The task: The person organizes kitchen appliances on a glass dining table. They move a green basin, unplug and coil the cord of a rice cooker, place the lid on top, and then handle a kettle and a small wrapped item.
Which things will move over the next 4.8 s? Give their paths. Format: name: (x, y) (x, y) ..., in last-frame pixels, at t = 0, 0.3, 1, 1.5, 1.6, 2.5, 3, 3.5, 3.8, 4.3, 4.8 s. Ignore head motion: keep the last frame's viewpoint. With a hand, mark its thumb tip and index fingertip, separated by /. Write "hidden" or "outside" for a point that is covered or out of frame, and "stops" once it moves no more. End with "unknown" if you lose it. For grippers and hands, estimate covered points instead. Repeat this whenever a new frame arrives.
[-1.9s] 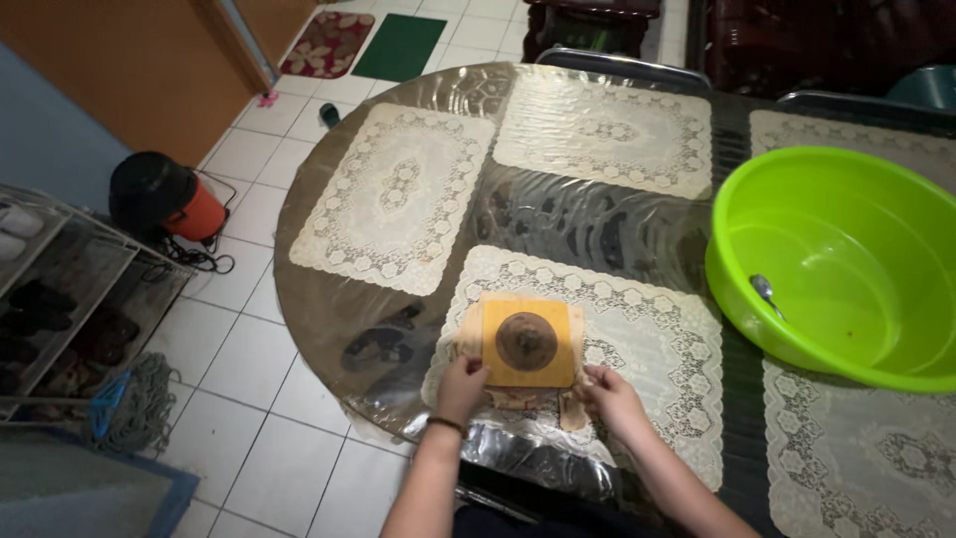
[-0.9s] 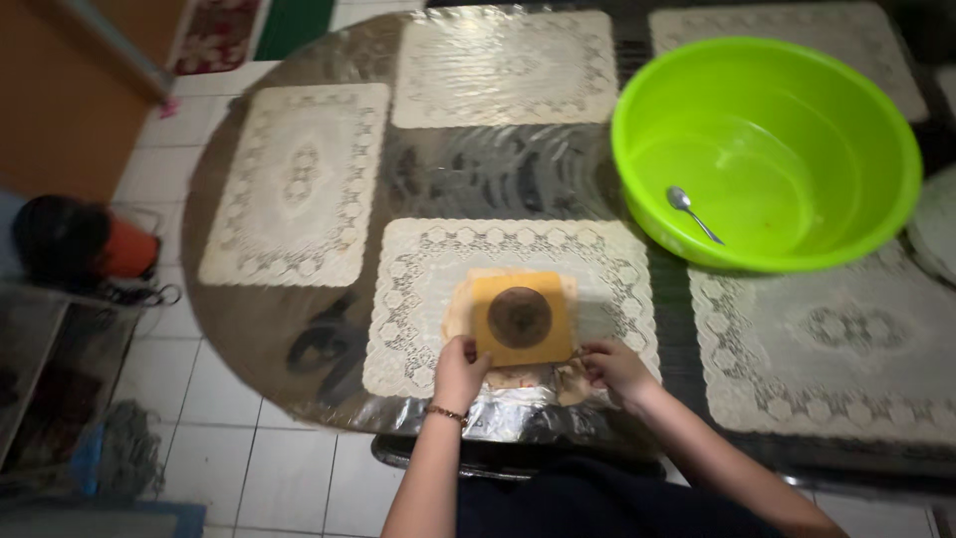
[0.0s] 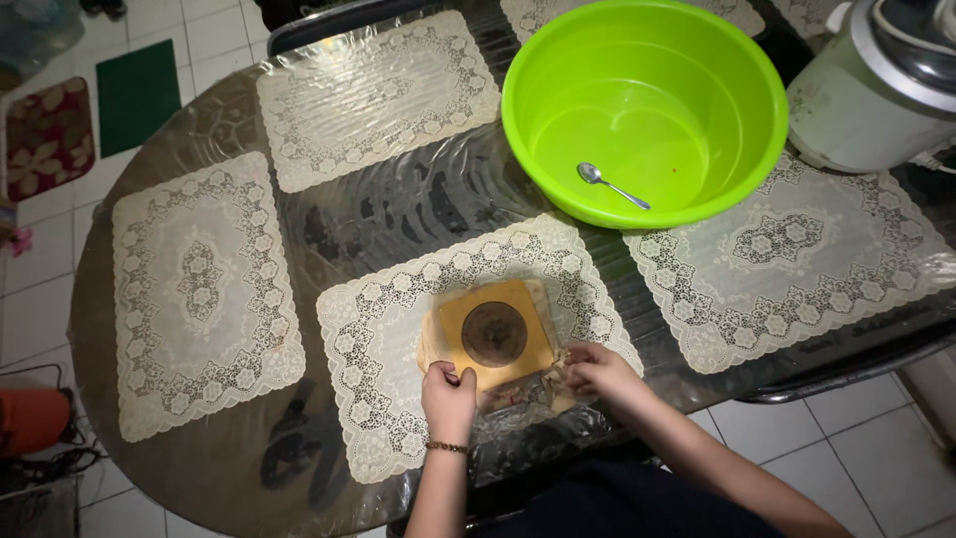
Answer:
yellow square trivet with dark round center: (494, 333) (503, 326) (627, 319) (632, 319) (632, 319) (641, 325) (641, 331) (639, 332) (617, 318) (605, 300) (613, 289)
brown paper bag with red print: (499, 365) (508, 359) (640, 352) (646, 354) (645, 354) (655, 359) (652, 364) (648, 363) (627, 345) (638, 325) (643, 316)
green plastic basin: (642, 112) (642, 112) (642, 112) (642, 112) (642, 112) (642, 112) (642, 112) (642, 112) (642, 112) (642, 112) (693, 130)
left hand: (469, 371)/(453, 372) (482, 362)/(464, 362) (618, 367)/(595, 364) (614, 365)/(598, 360) (612, 366)/(596, 361) (617, 370)/(605, 359) (618, 371)/(605, 360) (617, 373)/(601, 363) (615, 365)/(576, 358) (641, 377)/(584, 347) (643, 359)/(581, 328)
right hand: (575, 370)/(566, 351) (584, 358)/(573, 343) (692, 343)/(691, 343) (700, 344)/(691, 343) (704, 345)/(691, 343) (720, 358)/(698, 331) (721, 358)/(698, 345) (718, 359)/(696, 348) (694, 347)/(675, 320) (734, 197)/(716, 203) (761, 169)/(740, 177)

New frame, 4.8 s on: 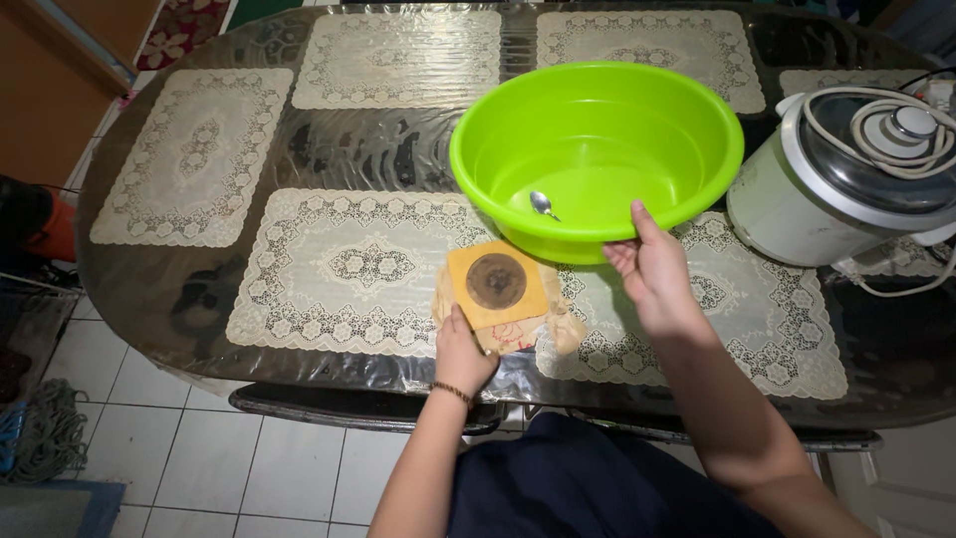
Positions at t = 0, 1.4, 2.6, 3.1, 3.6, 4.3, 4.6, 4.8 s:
yellow square trivet with dark round center: (496, 282) (575, 275) (564, 284) (695, 268) (712, 260) stops
brown paper bag with red print: (511, 315) (580, 303) (571, 323) (588, 304) (603, 242) (580, 282) (582, 291) (597, 290)
green plastic basin: (596, 158) (346, 220) (369, 225) stops
left hand: (495, 353)/(451, 304) (478, 281)/(451, 253) (539, 318)/(529, 319) (556, 312)/(544, 318) (606, 280)/(609, 275) (555, 302)/(524, 302) (543, 285)/(530, 284) (539, 268)/(532, 267)
right hand: (636, 210)/(621, 214) (571, 336)/(562, 332) (603, 293)/(603, 298) (722, 294)/(719, 299) (696, 278)/(666, 271) (625, 291)/(637, 252) (617, 337)/(645, 264) (631, 262)/(645, 254)

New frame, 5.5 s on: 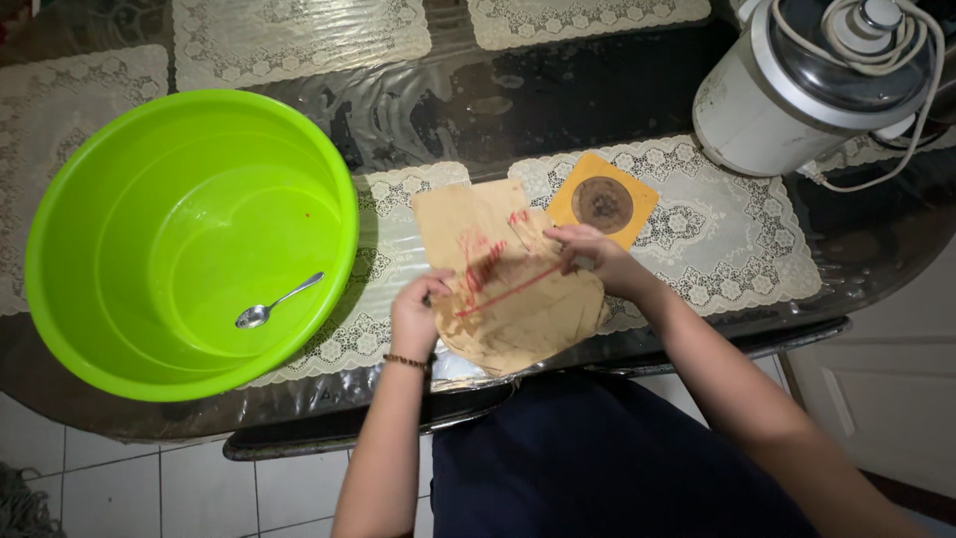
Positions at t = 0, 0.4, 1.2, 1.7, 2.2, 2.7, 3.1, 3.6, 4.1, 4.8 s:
yellow square trivet with dark round center: (602, 205) (602, 205) (602, 205) (602, 205) (598, 205) (516, 224) (495, 267) (506, 266) (518, 277) (679, 248)
brown paper bag with red print: (505, 278) (489, 249) (487, 263) (485, 257) (501, 267) (499, 292) (472, 300) (476, 294) (494, 291) (645, 257)
left hand: (457, 296)/(447, 292) (444, 293)/(432, 296) (503, 304)/(485, 265) (509, 336)/(491, 270) (505, 325)/(513, 293) (486, 335)/(485, 306) (442, 324)/(421, 318) (452, 318)/(426, 306) (454, 314)/(436, 306) (522, 318)/(513, 311)
right hand: (563, 276)/(562, 270) (541, 258)/(551, 264) (506, 315)/(505, 275) (537, 289)/(529, 251) (603, 236)/(640, 171) (558, 186)/(555, 186) (486, 290)/(507, 246) (505, 319)/(497, 275) (505, 349)/(507, 297) (614, 294)/(639, 251)

